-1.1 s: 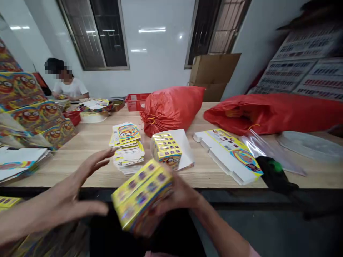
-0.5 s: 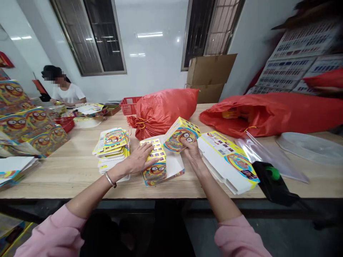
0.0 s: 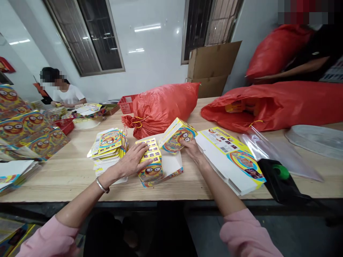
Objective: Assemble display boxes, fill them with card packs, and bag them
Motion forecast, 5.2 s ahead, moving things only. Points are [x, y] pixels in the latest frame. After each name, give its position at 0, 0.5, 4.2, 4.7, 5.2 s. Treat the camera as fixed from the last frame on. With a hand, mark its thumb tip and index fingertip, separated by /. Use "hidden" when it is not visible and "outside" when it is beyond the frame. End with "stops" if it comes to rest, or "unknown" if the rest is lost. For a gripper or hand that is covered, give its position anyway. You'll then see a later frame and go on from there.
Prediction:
yellow cartoon-printed box: [177, 136] [169, 143] outside outside outside
yellow cartoon-printed box: [149, 161] [150, 160] [287, 135] [293, 138] [298, 139]
white display tray with printed sides: [168, 163] [168, 163] [301, 161] [305, 160] [312, 163]
left hand: [151, 160]/[151, 149] [152, 161]/[151, 148] [280, 124]/[282, 129] [288, 120]/[298, 129] [244, 172]/[244, 173]
right hand: [179, 139]/[179, 131] [168, 146]/[172, 126] outside outside outside

